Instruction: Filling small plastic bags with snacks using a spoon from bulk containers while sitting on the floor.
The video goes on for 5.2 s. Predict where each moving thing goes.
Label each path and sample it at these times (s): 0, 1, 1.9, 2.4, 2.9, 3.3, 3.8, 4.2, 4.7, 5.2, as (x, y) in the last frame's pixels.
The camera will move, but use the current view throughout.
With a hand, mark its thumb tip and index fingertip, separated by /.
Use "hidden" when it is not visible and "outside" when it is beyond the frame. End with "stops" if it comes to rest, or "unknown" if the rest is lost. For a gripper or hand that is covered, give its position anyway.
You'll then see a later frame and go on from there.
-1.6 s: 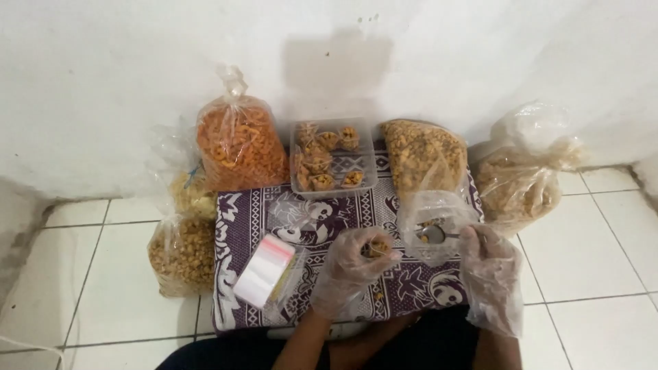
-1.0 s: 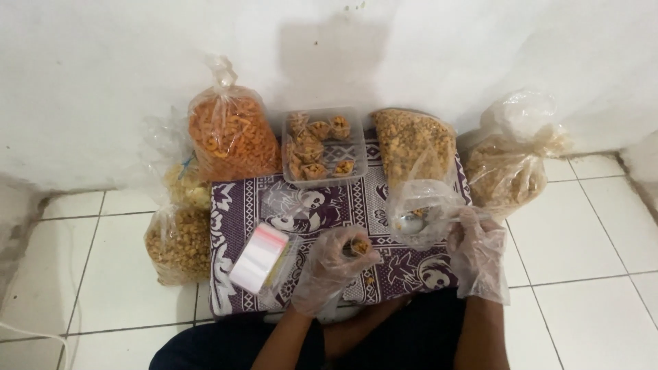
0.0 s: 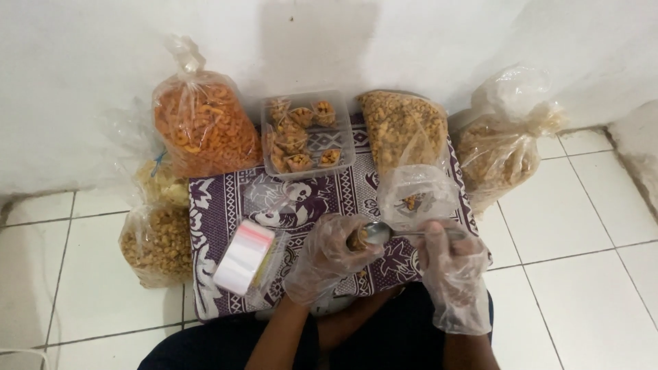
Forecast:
metal spoon: (406, 233) (434, 210) (425, 215) (432, 217) (447, 223) (407, 237) (453, 222) (441, 212) (424, 216) (438, 217)
left hand: (368, 228)/(379, 243) (371, 234)/(361, 233) (379, 241)/(366, 239) (380, 246)/(366, 243) (383, 250)/(365, 245) (355, 226)/(384, 244) (368, 236)/(373, 243) (369, 235)/(385, 237) (380, 239)/(373, 230) (381, 241)/(370, 230)
right hand: (434, 220)/(415, 228) (429, 209)/(434, 211) (439, 209)/(432, 216) (457, 210)/(449, 211) (478, 216)/(466, 219) (431, 234)/(422, 234) (476, 222)/(467, 223) (440, 209)/(441, 213) (435, 209)/(432, 215) (461, 211)/(452, 213)

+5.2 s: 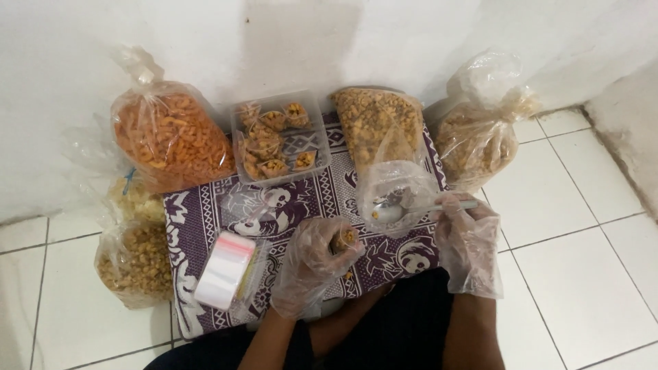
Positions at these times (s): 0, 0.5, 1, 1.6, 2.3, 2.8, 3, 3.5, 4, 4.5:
metal spoon: (419, 209) (418, 220) (398, 230) (387, 240) (421, 227) (421, 209) (416, 209) (409, 215) (416, 209) (419, 210)
small plastic snack bag: (343, 241) (342, 241) (340, 244) (339, 246) (338, 244) (337, 243) (331, 246) (335, 242) stops
left hand: (363, 239)/(350, 229) (339, 232)/(356, 239) (334, 228)/(349, 242) (339, 230)/(350, 242) (350, 235)/(341, 245) (353, 238)/(344, 247) (333, 230)/(328, 243) (351, 237)/(344, 241) stops
right hand: (441, 201)/(432, 204) (452, 206)/(437, 214) (427, 217)/(418, 222) (407, 239)/(405, 235) (452, 232)/(443, 225) (438, 208)/(434, 210) (425, 211)/(426, 207) (426, 205)/(420, 211) (443, 195)/(432, 206) (455, 192)/(441, 205)

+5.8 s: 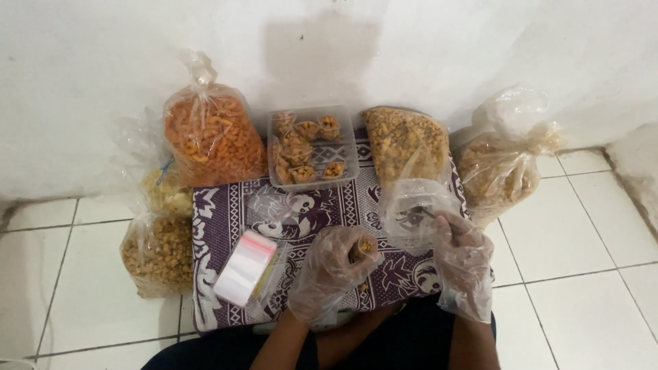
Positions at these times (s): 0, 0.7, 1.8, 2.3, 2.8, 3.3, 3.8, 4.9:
metal spoon: (430, 215) (428, 219) (411, 244) (446, 229) (424, 211) (430, 182) (430, 194) (439, 233)
small plastic snack bag: (361, 250) (362, 248) (362, 250) (359, 250) (359, 237) (368, 202) (361, 206) (354, 250)
left hand: (375, 247)/(371, 252) (374, 246)/(370, 249) (371, 245)/(366, 257) (373, 247)/(369, 247) (373, 237)/(366, 236) (378, 190)/(364, 182) (362, 202)/(371, 204) (371, 257)/(370, 246)
right hand: (444, 215)/(436, 217) (449, 213)/(442, 219) (440, 240)/(427, 244) (455, 235)/(451, 232) (430, 218)/(429, 213) (434, 172)/(439, 178) (437, 187)/(436, 188) (436, 231)/(434, 226)

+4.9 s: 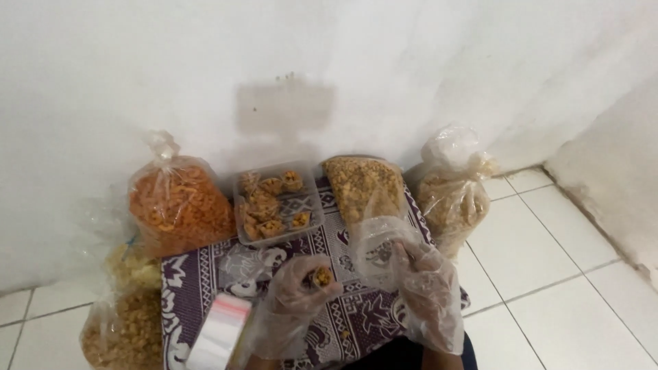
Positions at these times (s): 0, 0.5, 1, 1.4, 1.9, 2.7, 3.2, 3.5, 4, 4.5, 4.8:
metal spoon: (399, 250) (396, 244) (391, 240) (395, 243) (401, 241) (375, 270) (365, 267) (396, 256) (398, 247) stops
small plastic snack bag: (319, 277) (317, 270) (318, 268) (323, 258) (324, 257) (329, 269) (325, 269) (321, 264) stops
left hand: (337, 282)/(332, 271) (335, 285)/(327, 255) (329, 278)/(329, 254) (323, 243)/(337, 263) (337, 268)/(334, 228) (350, 271)/(341, 265) (352, 278)/(339, 253) (345, 269)/(334, 243) (333, 256)/(338, 256) (340, 262)/(331, 249) (340, 261)/(333, 248)
right hand: (396, 248)/(394, 243) (402, 242)/(400, 237) (399, 242)/(393, 237) (405, 238)/(394, 238) (427, 234)/(415, 239) (402, 262)/(390, 267) (386, 273)/(379, 268) (429, 267)/(418, 265) (410, 250)/(404, 247) (411, 242)/(404, 243) (408, 239)/(402, 240)

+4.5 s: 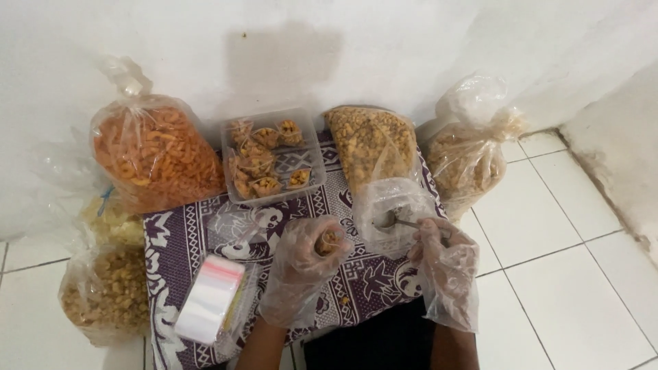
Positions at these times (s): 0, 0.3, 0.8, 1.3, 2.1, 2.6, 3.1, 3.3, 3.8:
metal spoon: (406, 223) (407, 220) (425, 224) (383, 245) (414, 219) (406, 223) (412, 226) (417, 226) (426, 237)
small plastic snack bag: (327, 243) (327, 244) (329, 244) (330, 247) (328, 243) (331, 243) (333, 242) (334, 242) (340, 245)
left hand: (349, 241)/(339, 226) (349, 240)/(341, 225) (348, 240)/(340, 228) (354, 244)/(340, 225) (336, 236)/(346, 238) (356, 244)/(341, 242) (359, 245)/(352, 228) (349, 241)/(357, 241) (355, 243)/(352, 228)
right hand: (425, 220)/(416, 220) (422, 216)/(414, 217) (460, 218)/(446, 224) (411, 249)/(398, 244) (423, 227)/(415, 225) (421, 222)/(414, 221) (438, 220)/(427, 222) (446, 221)/(434, 222) (468, 232)/(451, 236)

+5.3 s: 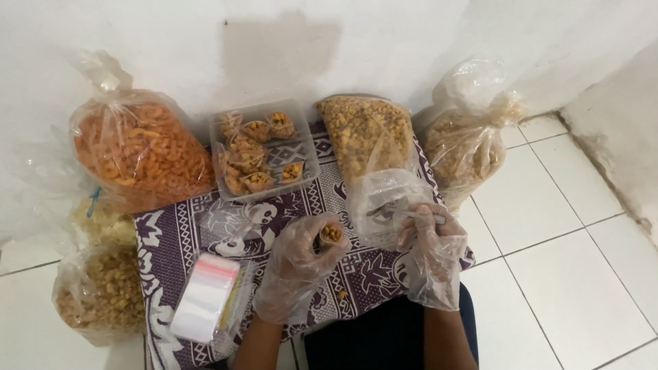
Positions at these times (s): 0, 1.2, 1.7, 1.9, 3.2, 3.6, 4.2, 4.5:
metal spoon: (403, 214) (429, 219) (388, 240) (379, 245) (404, 212) (412, 215) (422, 215) (416, 224)
left hand: (323, 225)/(344, 240) (350, 240)/(342, 234) (343, 237)/(339, 226) (351, 239)/(342, 233) (353, 237)/(344, 234) (356, 239)/(345, 235) stops
right hand: (420, 207)/(409, 209) (479, 211)/(462, 220) (422, 241)/(406, 239) (409, 259)/(413, 262) (417, 210)/(409, 215) (430, 206)/(420, 210) (456, 209)/(445, 214) (461, 218)/(445, 224)

